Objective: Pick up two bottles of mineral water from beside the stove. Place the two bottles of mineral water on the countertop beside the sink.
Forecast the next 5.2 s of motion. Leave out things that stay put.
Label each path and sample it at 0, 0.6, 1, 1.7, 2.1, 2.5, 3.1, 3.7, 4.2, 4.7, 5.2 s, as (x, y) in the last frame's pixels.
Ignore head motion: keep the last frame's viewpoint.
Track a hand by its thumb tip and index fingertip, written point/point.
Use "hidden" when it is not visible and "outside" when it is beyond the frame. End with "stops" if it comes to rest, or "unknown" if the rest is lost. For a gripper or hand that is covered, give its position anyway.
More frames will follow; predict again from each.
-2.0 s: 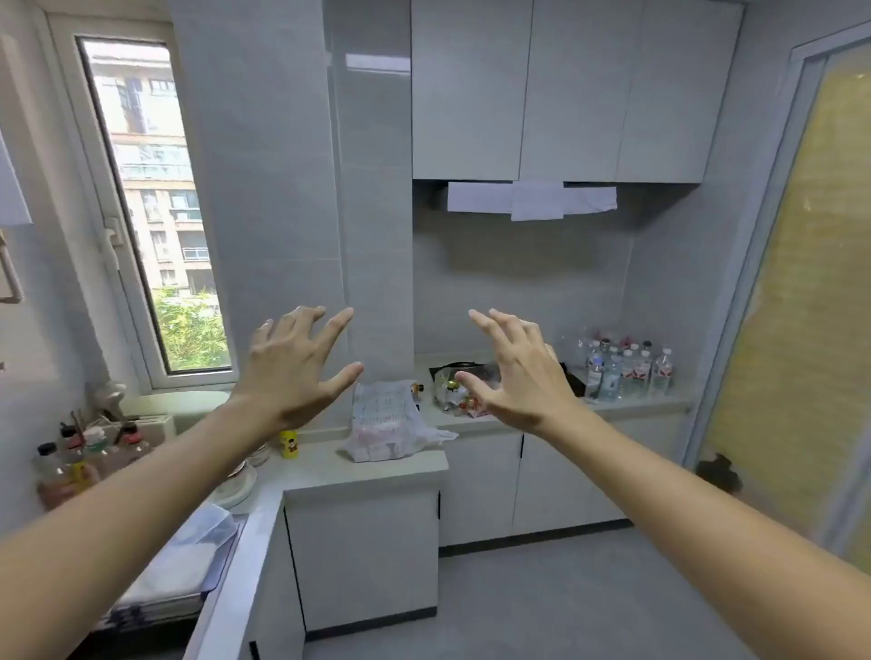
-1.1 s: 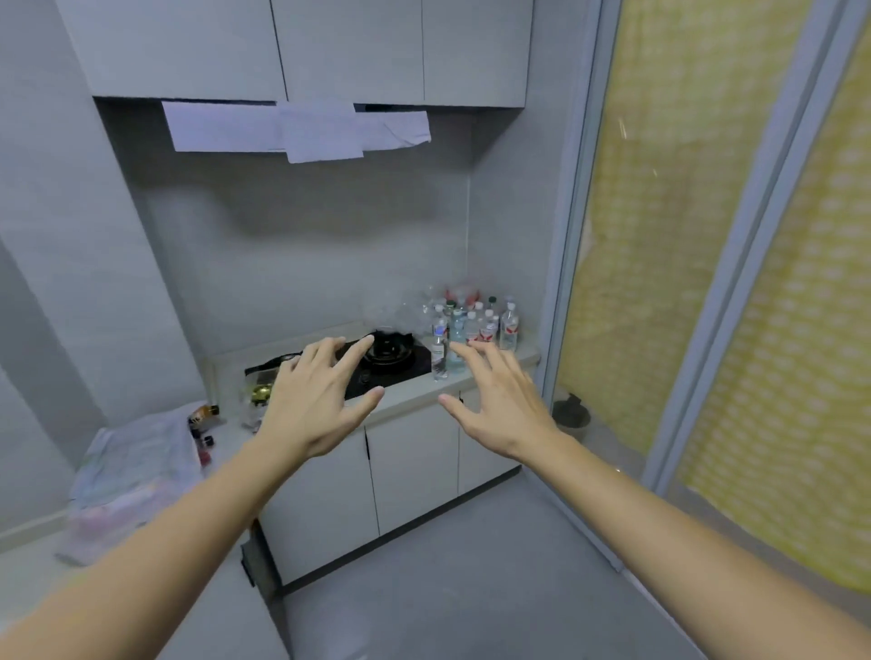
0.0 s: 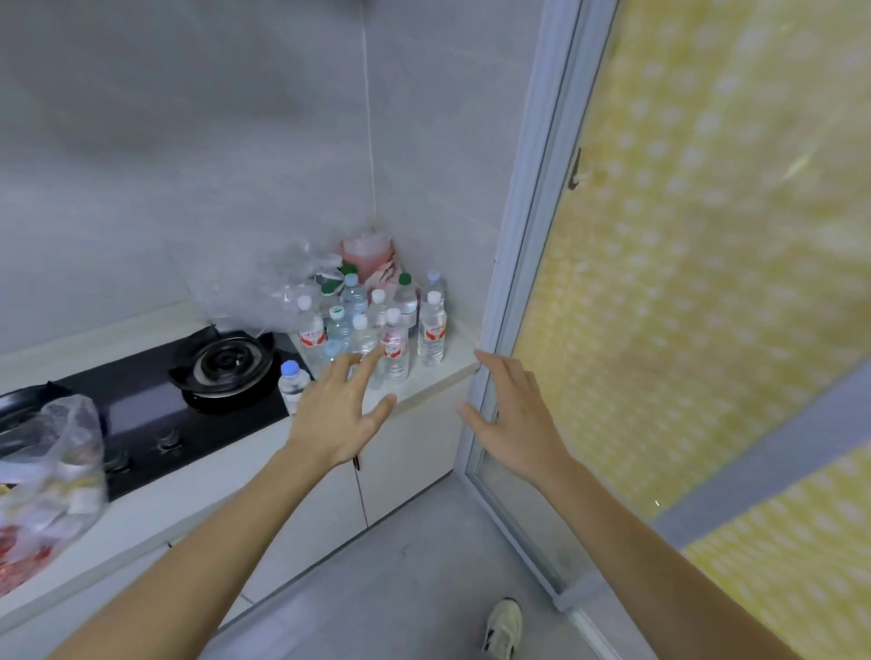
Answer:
white-capped water bottle with red label: (395, 346) (395, 346) (402, 338) (388, 358) (300, 435) outside hidden hidden hidden hidden hidden
white-capped water bottle with red label: (431, 329) (431, 329) (432, 325) (423, 327) (345, 377) outside hidden hidden hidden hidden hidden
left hand: (392, 393)/(379, 347) (415, 337)/(388, 317) (416, 340)/(390, 326) (411, 348)/(384, 348) (327, 410)/(287, 424) outside unknown
right hand: (462, 401)/(478, 350) (449, 336)/(448, 308) (427, 333)/(428, 314) (420, 340)/(416, 321) (348, 394)/(329, 363) outside unknown

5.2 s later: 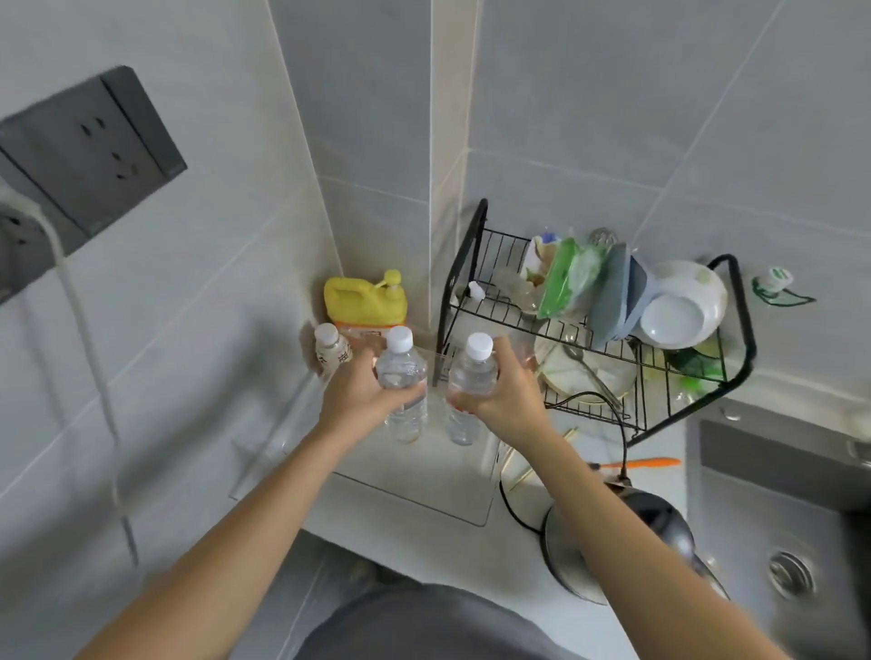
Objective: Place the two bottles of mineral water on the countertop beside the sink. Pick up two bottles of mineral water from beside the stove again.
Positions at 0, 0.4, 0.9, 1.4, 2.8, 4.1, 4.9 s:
white-capped water bottle with red label: (403, 384) (430, 380) (438, 397) (442, 391) (453, 399) hidden hidden
white-capped water bottle with red label: (471, 388) (478, 389) (483, 400) (482, 401) (489, 409) hidden hidden
left hand: (426, 385)/(397, 359) (447, 396)/(428, 368) (454, 394)/(450, 368) (451, 378)/(444, 359) (495, 353)/(490, 297) unknown
right hand: (445, 398)/(480, 362) (456, 410)/(487, 377) (479, 391)/(496, 367) (479, 381)/(498, 364) (560, 388)/(599, 350) unknown

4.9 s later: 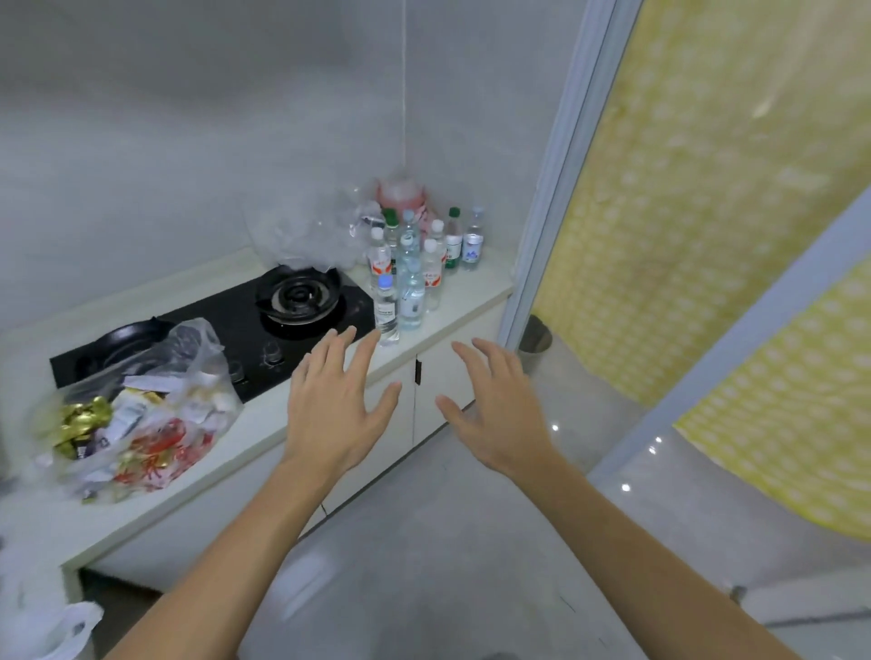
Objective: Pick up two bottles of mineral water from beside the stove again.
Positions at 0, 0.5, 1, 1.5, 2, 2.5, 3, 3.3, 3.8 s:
green-capped water bottle with green label: (452, 240) (452, 240) (452, 240) (452, 238) (463, 246) (469, 270) (461, 281) (460, 288) (459, 270)
pale-blue-capped water bottle with blue label: (472, 240) (472, 240) (472, 240) (467, 242) (476, 247) (485, 266) (482, 278) (484, 286) (480, 250)
left hand: (394, 378)/(370, 332) (480, 254)/(460, 231) (474, 215)/(459, 202) (458, 218)/(451, 212) (465, 222)/(459, 217) (472, 250)/(466, 245) (483, 271)/(463, 258) (480, 282)/(462, 268) (487, 269)/(473, 254)
right hand: (441, 392)/(459, 346) (505, 274)/(514, 241) (494, 230)/(498, 211) (470, 217)/(467, 205) (483, 218)/(481, 216) (495, 238)/(491, 236) (491, 265)/(485, 250) (487, 279)/(485, 264) (493, 249)/(487, 233)

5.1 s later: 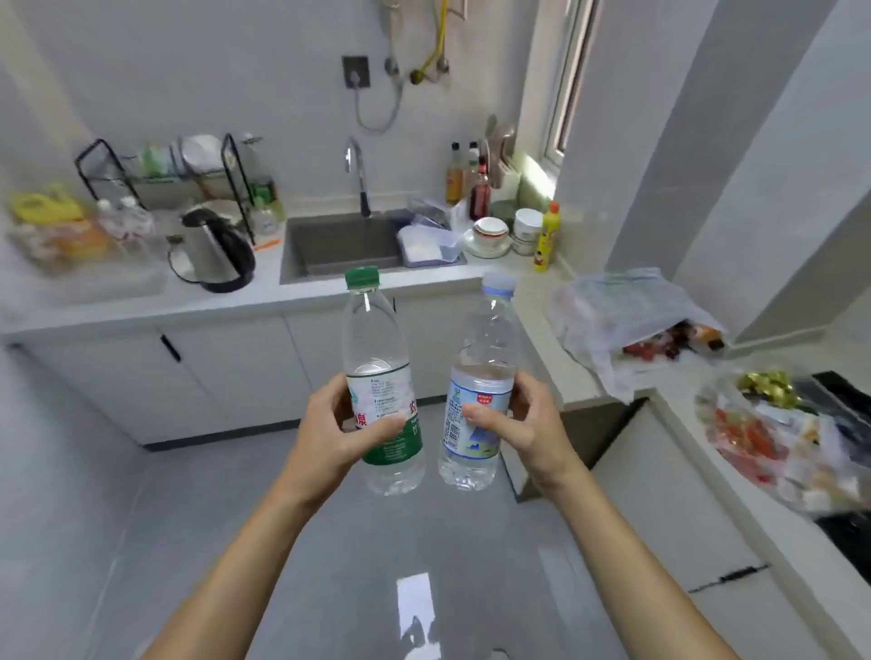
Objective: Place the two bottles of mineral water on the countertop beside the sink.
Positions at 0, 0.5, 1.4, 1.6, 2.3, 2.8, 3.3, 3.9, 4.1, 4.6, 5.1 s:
green-capped water bottle with green label: (381, 385) (169, 277) outside outside (64, 203) (95, 228) (99, 226) (86, 218) (87, 221) (58, 221) (51, 218)
pale-blue-capped water bottle with blue label: (480, 385) (255, 245) (54, 186) (58, 177) (102, 197) (113, 220) (111, 216) (108, 217) (107, 216) (71, 213) (62, 204)
left hand: (404, 423)/(391, 389) (198, 295)/(178, 290) (17, 225)/(5, 217) (27, 211)/(12, 204) (87, 221)/(75, 213) (112, 243)/(111, 233) (117, 236)/(117, 224) (108, 223)/(105, 215) (105, 228)/(108, 216) (72, 224)/(69, 216) (66, 220)/(63, 214)
right hand: (469, 409)/(472, 383) (255, 274)/(254, 258) (60, 212)/(66, 199) (66, 205)/(69, 189) (99, 217)/(117, 201) (113, 239)/(133, 225) (121, 228)/(128, 216) (122, 225)/(123, 216) (121, 224)/(121, 215) (81, 215)/(83, 206) (79, 204)/(77, 198)

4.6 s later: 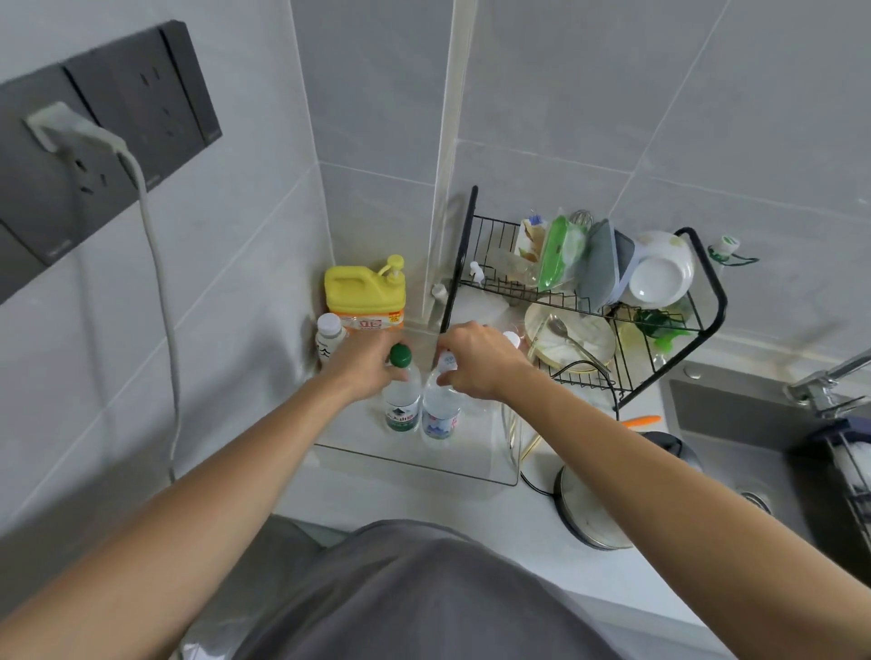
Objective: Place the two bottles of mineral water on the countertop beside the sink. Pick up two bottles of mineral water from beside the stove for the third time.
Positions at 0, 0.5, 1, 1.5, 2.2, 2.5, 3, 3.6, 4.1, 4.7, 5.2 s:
green-capped water bottle with green label: (401, 389) (381, 360) (395, 351) stops
pale-blue-capped water bottle with blue label: (441, 400) (419, 357) (428, 361) stops
left hand: (408, 376)/(405, 357) (388, 346)/(384, 329) (402, 337)/(400, 321) (399, 341)/(401, 321) (619, 356)/(625, 303) outside unknown
right hand: (436, 378)/(438, 352) (425, 334)/(420, 317) (432, 339)/(428, 320) (426, 339)/(429, 318) (654, 379)/(693, 341) outside unknown

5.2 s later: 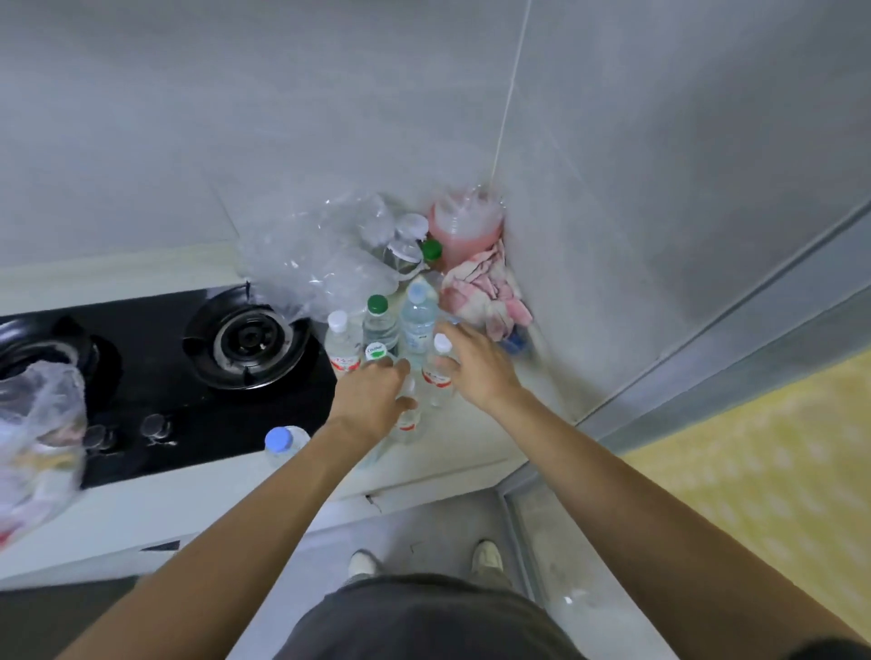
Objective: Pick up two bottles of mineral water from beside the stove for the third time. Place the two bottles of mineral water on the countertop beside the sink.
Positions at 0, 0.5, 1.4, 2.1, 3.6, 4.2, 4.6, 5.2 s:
white-capped water bottle with red label: (404, 412) (431, 421) (423, 420) outside hidden hidden hidden hidden
white-capped water bottle with red label: (438, 370) (485, 385) (489, 397) (242, 602) hidden hidden hidden hidden
left hand: (413, 397)/(401, 373) (436, 407)/(422, 385) (453, 427)/(420, 404) outside unknown
right hand: (441, 362)/(437, 332) (486, 368)/(482, 356) (475, 410)/(484, 374) (222, 626)/(214, 547) unknown

